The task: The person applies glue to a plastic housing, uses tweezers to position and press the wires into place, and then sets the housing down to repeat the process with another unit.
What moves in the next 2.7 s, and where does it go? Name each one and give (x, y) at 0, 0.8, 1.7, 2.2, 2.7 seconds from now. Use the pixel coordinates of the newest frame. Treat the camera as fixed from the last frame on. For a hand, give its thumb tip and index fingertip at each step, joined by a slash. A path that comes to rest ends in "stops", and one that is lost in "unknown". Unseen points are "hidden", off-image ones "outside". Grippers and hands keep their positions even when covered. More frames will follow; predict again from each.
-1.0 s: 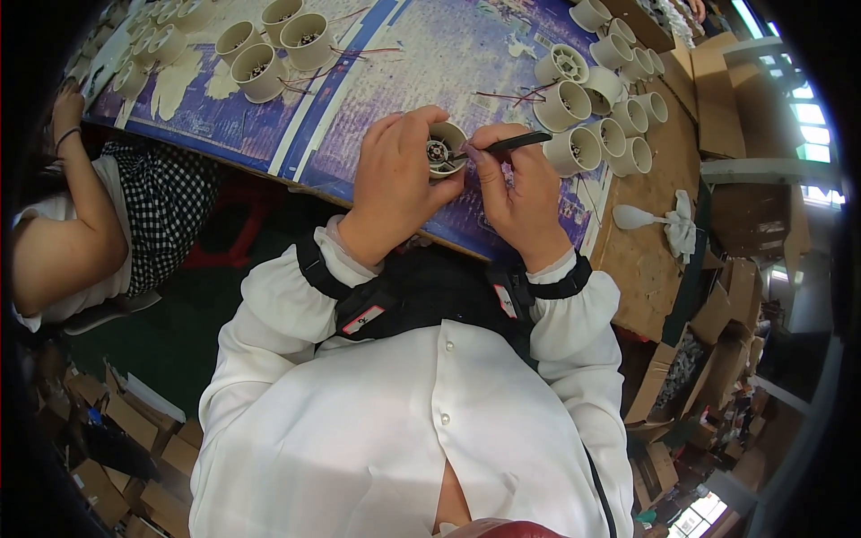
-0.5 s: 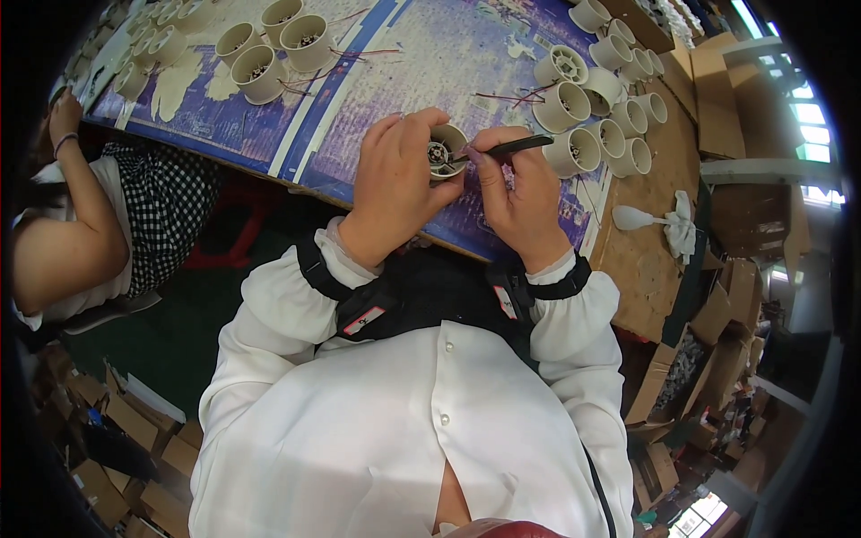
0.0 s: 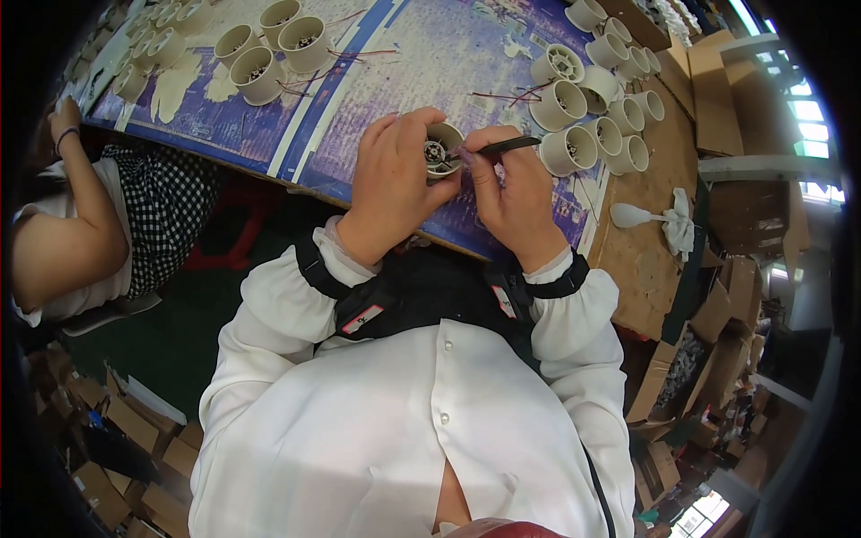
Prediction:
round beige plastic housing with wires: (440, 151) (444, 149) (420, 146) (421, 143) (429, 145)
black tweezers: (494, 148) (561, 157) (577, 224) hidden hidden
white glue bottle with long nozzle: (632, 215) (632, 215) (626, 211) (603, 221) (562, 230)
left hand: (452, 171)/(444, 119) (455, 167)/(446, 116) (441, 162)/(424, 112) (438, 159)/(422, 109) (446, 163)/(430, 112)
right hand: (470, 154)/(468, 142) (521, 158)/(527, 143) (617, 217)/(640, 210) (603, 230)/(595, 192) (561, 233)/(556, 210)

